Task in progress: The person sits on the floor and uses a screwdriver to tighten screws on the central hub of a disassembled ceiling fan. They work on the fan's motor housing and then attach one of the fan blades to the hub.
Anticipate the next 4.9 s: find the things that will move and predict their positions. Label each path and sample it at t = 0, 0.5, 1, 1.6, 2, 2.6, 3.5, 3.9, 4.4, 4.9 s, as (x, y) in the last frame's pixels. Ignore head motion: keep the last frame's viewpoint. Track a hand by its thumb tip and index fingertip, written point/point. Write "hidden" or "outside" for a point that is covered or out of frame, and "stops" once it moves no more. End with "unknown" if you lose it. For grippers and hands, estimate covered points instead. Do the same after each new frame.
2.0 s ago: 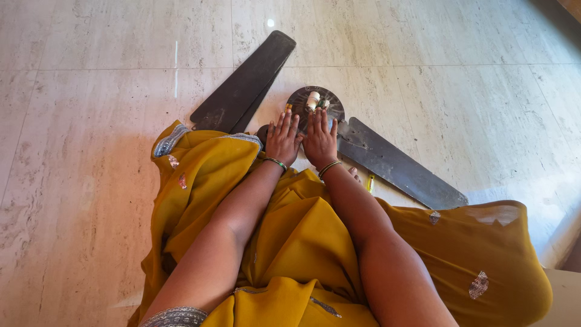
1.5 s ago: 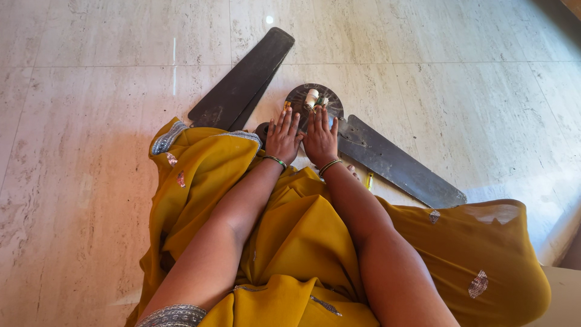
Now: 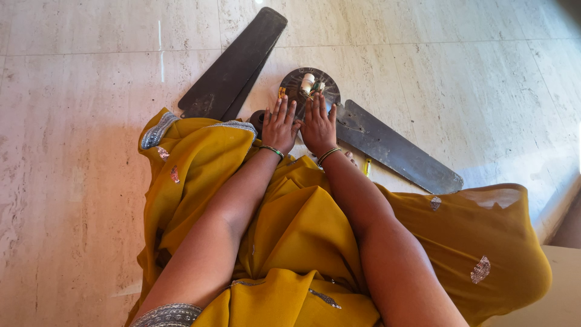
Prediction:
yellow-handled screwdriver: (368, 168) (368, 168) (368, 168) (369, 150) (370, 120) (358, 55) (342, 42) (346, 39) (354, 47) (353, 43)
dark fan blade: (398, 150) (398, 150) (398, 150) (398, 150) (401, 142) (394, 138) (404, 145) stops
left hand: (299, 124)/(294, 101) (299, 130)/(295, 108) (307, 135)/(303, 112) (347, 137)/(340, 145) (349, 132)/(343, 136) (347, 135)/(344, 132) (349, 137)/(349, 138) (345, 133)/(347, 138) (341, 137)/(342, 142) (339, 136)/(340, 141)
right hand: (299, 122)/(310, 98) (325, 120)/(337, 101) (370, 163)/(380, 159) (373, 175)/(379, 157) (374, 170)/(377, 167) (373, 133)/(373, 134) (347, 112)/(350, 110) stops

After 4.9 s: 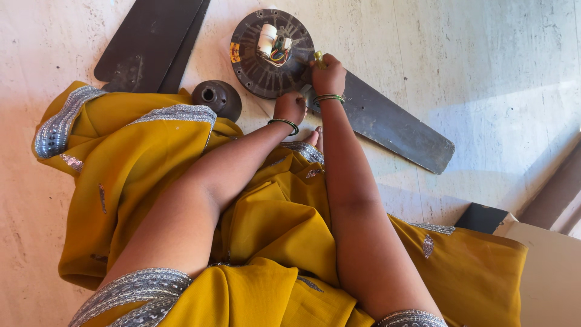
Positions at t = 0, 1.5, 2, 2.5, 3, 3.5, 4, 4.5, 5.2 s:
yellow-handled screwdriver: (319, 60) (323, 62) (319, 62) (322, 64) (320, 64) (342, 59) (332, 51) (328, 53) (324, 55)
left hand: (304, 99)/(305, 104) (309, 73)/(308, 77) (307, 71)/(306, 75) (307, 68)/(309, 69) (306, 68)/(307, 69) (310, 71)/(309, 67) stops
right hand: (312, 62)/(319, 64) (314, 65)/(320, 67) (312, 64)/(321, 66) (312, 66)/(317, 68) (312, 68)/(316, 70) (340, 42)/(339, 43) (335, 43)/(341, 40) (328, 48)/(336, 43) (326, 55)/(330, 43)

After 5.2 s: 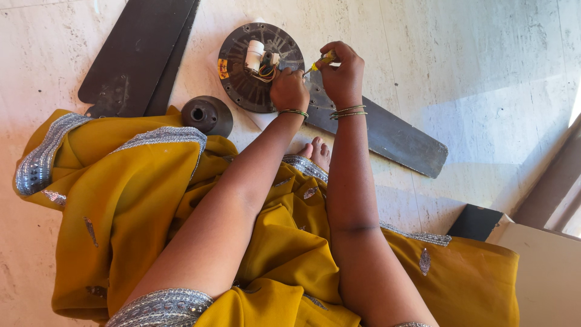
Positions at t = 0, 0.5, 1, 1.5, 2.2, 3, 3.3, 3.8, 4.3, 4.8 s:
left hand: (300, 79)/(301, 76) (300, 80)/(302, 73) (300, 79)/(301, 73) (303, 78)/(303, 73) (305, 79)/(303, 70) (303, 76)/(301, 75) (303, 78)/(302, 72) (303, 79)/(304, 74) (305, 80)/(305, 69) (292, 89)/(298, 70)

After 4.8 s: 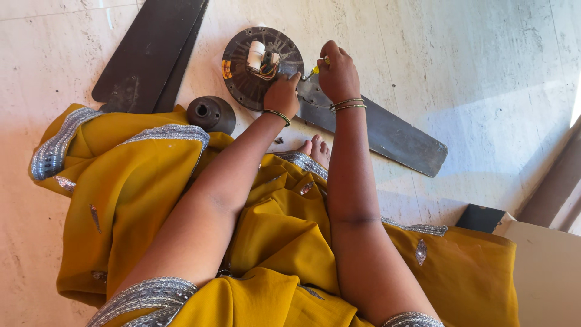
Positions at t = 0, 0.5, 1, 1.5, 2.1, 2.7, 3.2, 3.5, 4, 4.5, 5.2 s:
yellow-handled screwdriver: (317, 69) (325, 92) hidden hidden hidden (317, 105) (322, 108) (325, 110) (320, 106) (319, 104) (330, 71)
dark fan blade: (375, 126) (378, 126) (378, 129) (377, 127) (376, 136) (371, 142) (375, 134) (381, 113) (378, 132) (379, 127) (383, 128)
left hand: (294, 92)/(299, 74) (291, 95)/(299, 74) (292, 97)/(295, 84) (294, 103)/(291, 94) (298, 106)/(294, 98) (298, 108)/(298, 103) (305, 110)/(305, 105) (314, 109)/(311, 105) (302, 95)/(298, 87) (305, 74)/(304, 67) (306, 71)/(304, 67)
right hand: (320, 61)/(325, 56) (333, 60)/(337, 67) (303, 78)/(304, 76) (299, 74)/(303, 74) (303, 75)/(308, 76) (306, 75)/(313, 77) (309, 75)/(316, 77) (309, 74)/(315, 74) (310, 72)/(316, 73) (307, 67)/(313, 69) (344, 59)/(345, 41)

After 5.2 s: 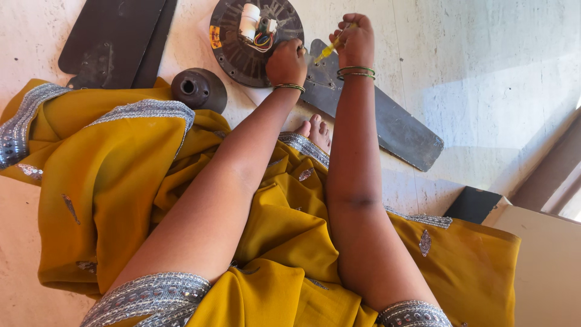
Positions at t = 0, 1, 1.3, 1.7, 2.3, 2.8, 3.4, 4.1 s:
yellow-handled screwdriver: (329, 50) (320, 33) (320, 34) (311, 45) (307, 45) (308, 38) (306, 47) (304, 57)
right hand: (344, 37)/(346, 16) (321, 19)/(339, 10) (322, 19)/(343, 13) (323, 19)/(336, 25) (314, 34)/(320, 24) (313, 38)/(312, 22) (312, 26)/(326, 13) (308, 33)/(322, 29)

